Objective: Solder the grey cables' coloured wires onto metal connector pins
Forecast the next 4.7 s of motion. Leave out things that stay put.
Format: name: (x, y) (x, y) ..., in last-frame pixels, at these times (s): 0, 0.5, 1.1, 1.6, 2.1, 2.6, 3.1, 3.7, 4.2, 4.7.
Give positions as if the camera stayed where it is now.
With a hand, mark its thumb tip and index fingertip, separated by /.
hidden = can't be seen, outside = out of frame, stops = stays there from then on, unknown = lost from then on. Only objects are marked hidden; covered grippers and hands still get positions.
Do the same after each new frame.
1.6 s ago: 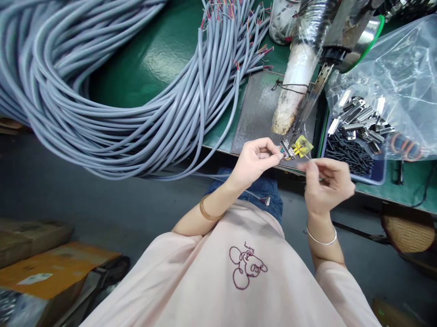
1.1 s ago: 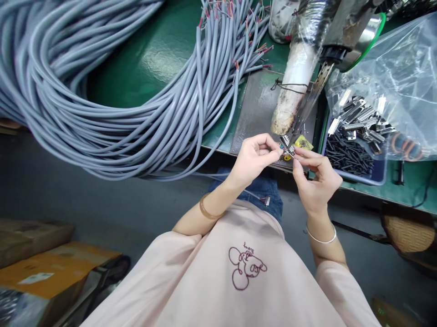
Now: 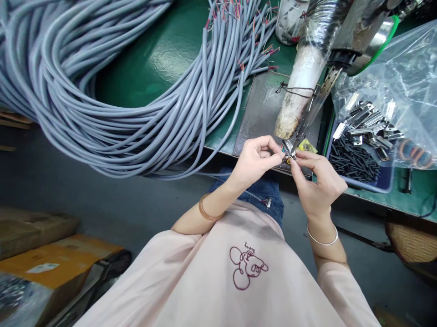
grey cable with coloured wires: (208, 176) (208, 175) (209, 176) (209, 177) (207, 182) (209, 178) (209, 175) (208, 178) (207, 184) (197, 196)
metal pin connector: (289, 150) (290, 148) (292, 149) (290, 152) (288, 158) (289, 153) (289, 150) (290, 156) (286, 167) (283, 173)
left hand: (288, 156)/(279, 156) (287, 158)/(278, 157) (288, 156)/(280, 156) (287, 161)/(282, 164) (287, 163)/(280, 164) (288, 157)/(280, 158) (288, 155)/(281, 158) (285, 164)/(284, 169) (279, 179)/(288, 174) (274, 178)/(279, 176)
right hand: (292, 162)/(294, 165) (294, 161)/(295, 163) (293, 161)/(294, 161) (294, 165)/(295, 167) (319, 176)/(323, 172) (294, 164)/(297, 166) (293, 163)/(294, 164) (295, 169)/(295, 170) (293, 175)/(294, 176) (291, 175)/(291, 174)

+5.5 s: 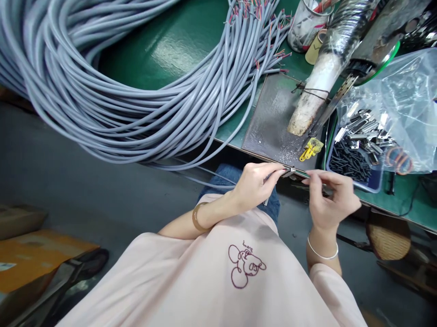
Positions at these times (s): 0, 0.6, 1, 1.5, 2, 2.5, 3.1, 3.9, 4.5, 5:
grey cable with coloured wires: (210, 185) (222, 175) (222, 173) (194, 178) (203, 178) stops
metal pin connector: (290, 171) (298, 166) (297, 166) (279, 172) (258, 180) (258, 180) hidden hidden hidden hidden
grey cable with coloured wires: (229, 140) (229, 140) (229, 140) (229, 140) (198, 170) (220, 178) (228, 183) (229, 181) (228, 181) (225, 179)
thin solder wire: hidden (323, 139) (315, 147) (331, 154) (326, 151) (322, 147) (321, 152) (324, 144) (328, 151) (319, 150)
left hand: (283, 172)/(290, 172) (290, 168)/(296, 166) (289, 169)/(296, 165) (267, 159)/(268, 156) (274, 161)/(279, 153) (296, 177)/(300, 177) (294, 178)/(300, 173) (296, 179)/(298, 174) (291, 175)/(299, 170) (297, 176)/(297, 169)
right hand: (311, 176)/(314, 176) (297, 171)/(299, 173) (299, 172)/(303, 173) (364, 183)/(367, 186) (341, 185)/(337, 176) (309, 172)/(306, 172) (302, 174)/(299, 176) (311, 176)/(311, 161) (301, 175)/(304, 163) (302, 174)/(302, 177)

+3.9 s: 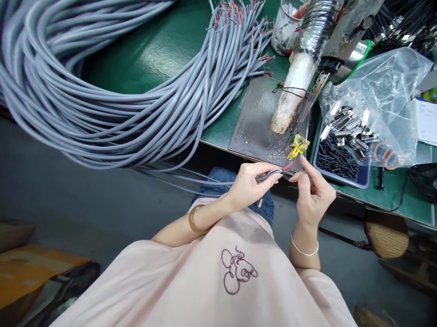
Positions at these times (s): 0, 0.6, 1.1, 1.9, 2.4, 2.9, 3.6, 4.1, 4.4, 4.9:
grey cable with coloured wires: (215, 183) (214, 182) (211, 180) (211, 180) (209, 182) (205, 182) (204, 178) (207, 176) (209, 175) (212, 174)
metal pin connector: hidden hidden hidden hidden (343, 138) (341, 169) (285, 169) (304, 164) (296, 163) (289, 158)
thin solder wire: (307, 141) (312, 147) (303, 147) (306, 152) (324, 120) (317, 127) (303, 150) (303, 144) stops
left hand: (283, 177)/(285, 172) (278, 174)/(286, 168) (283, 174)/(285, 167) (283, 176)/(271, 172) (286, 187)/(278, 189) (285, 173)/(286, 167) (286, 165)/(281, 161) (283, 162)/(280, 159) (285, 163)/(280, 163) (287, 166)/(278, 170)
right hand: (297, 173)/(296, 158) (288, 173)/(289, 160) (289, 172)/(289, 174) (293, 181)/(292, 181) (340, 139)/(338, 133) (341, 163)/(345, 143) (309, 178)/(317, 176) (308, 171)/(313, 174) (301, 169)/(305, 173) (293, 168)/(296, 169)

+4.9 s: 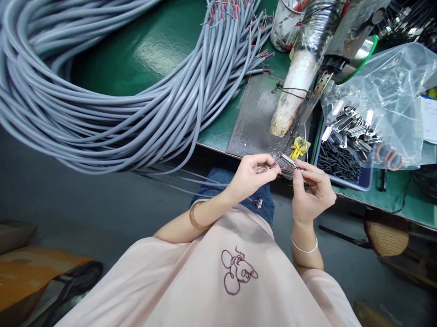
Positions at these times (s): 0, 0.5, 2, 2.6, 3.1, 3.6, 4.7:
grey cable with coloured wires: (209, 180) (209, 176) (209, 173) (210, 171) (210, 170) (208, 171) (205, 178)
metal pin connector: (289, 162) (282, 153) (282, 151) (282, 147) (283, 147) (282, 147) (290, 173)
thin solder wire: (305, 145) (304, 141) (302, 142) (301, 141) (300, 140) (301, 141) (298, 151)
left hand: (287, 171)/(278, 174) (283, 159)/(272, 165) (285, 158)/(271, 162) (282, 153)/(271, 159) (283, 153)/(271, 158) (282, 153)/(272, 158) (279, 175)/(279, 170)
right hand: (293, 172)/(296, 173) (287, 167)/(288, 171) (287, 163)/(289, 166) (288, 159)/(289, 162) (288, 159)/(289, 162) (287, 159)/(288, 164) (289, 177)/(294, 184)

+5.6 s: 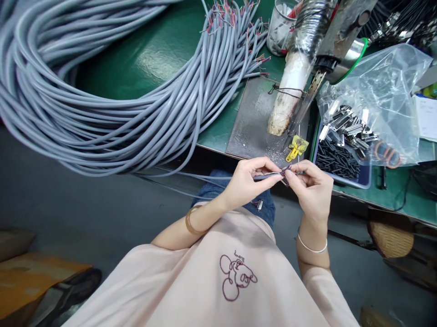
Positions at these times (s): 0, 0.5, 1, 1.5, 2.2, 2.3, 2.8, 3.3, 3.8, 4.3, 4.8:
grey cable with coloured wires: (210, 178) (209, 180) (207, 181) (206, 181) (206, 181) (206, 181) (201, 177) (200, 177) (205, 179) (211, 175) (212, 171)
metal pin connector: (286, 174) (287, 178) (283, 174) (279, 176) (276, 180) (279, 181) (283, 179) (280, 173) (284, 165) (285, 159) (283, 154)
thin solder wire: (299, 147) (301, 144) (305, 144) (310, 151) (304, 146) (309, 149) (298, 148) (297, 147) (311, 151) (303, 148) (302, 139)
left hand: (284, 179)/(281, 176) (285, 178)/(282, 172) (282, 175)/(280, 168) (281, 171)/(274, 169) (282, 174)/(269, 171) (282, 176)/(269, 171) (268, 193)/(266, 192) (272, 187)/(267, 183) (278, 165)/(266, 165) (279, 162)/(268, 162) (278, 155)/(269, 157)
right hand: (285, 171)/(286, 173) (286, 168)/(285, 168) (288, 174)/(285, 158) (286, 179)/(282, 171) (287, 174)/(283, 175) (312, 169)/(306, 170) (280, 185)/(278, 170) (281, 176)/(280, 166) (333, 179)/(348, 172) (299, 175)/(304, 170) (288, 166)/(290, 169)

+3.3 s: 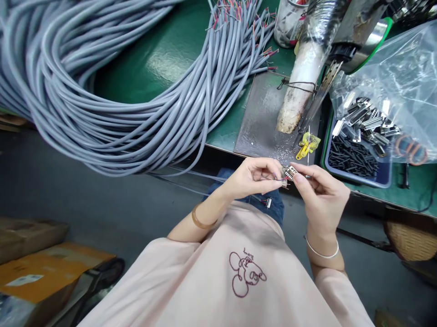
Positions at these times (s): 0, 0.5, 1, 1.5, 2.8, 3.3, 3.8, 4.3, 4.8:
grey cable with coloured wires: (210, 177) (215, 179) (220, 175) (221, 171) (220, 170) (222, 169) (221, 167) (219, 168) (216, 178)
metal pin connector: (291, 173) (294, 164) (296, 158) (294, 152) (294, 154) (295, 150) (296, 151) (297, 156) (293, 174)
thin solder wire: (309, 145) (324, 149) (315, 145) (314, 136) (312, 138) (311, 136) (310, 137) (313, 142) (320, 142)
left hand: (282, 187)/(277, 183) (288, 164)/(276, 164) (289, 161)/(278, 161) (288, 154)/(279, 156) (290, 157)/(279, 158) (291, 153)/(280, 154) (290, 153)/(280, 153) (291, 161)/(284, 159) (288, 182)/(286, 176)
right hand: (292, 176)/(291, 165) (350, 179)/(368, 171) (311, 174)/(316, 169) (299, 165)/(301, 168) (300, 164)/(302, 167) (299, 162)/(300, 164) (298, 163)/(300, 165) (299, 166)/(302, 171) (298, 176)/(293, 163)

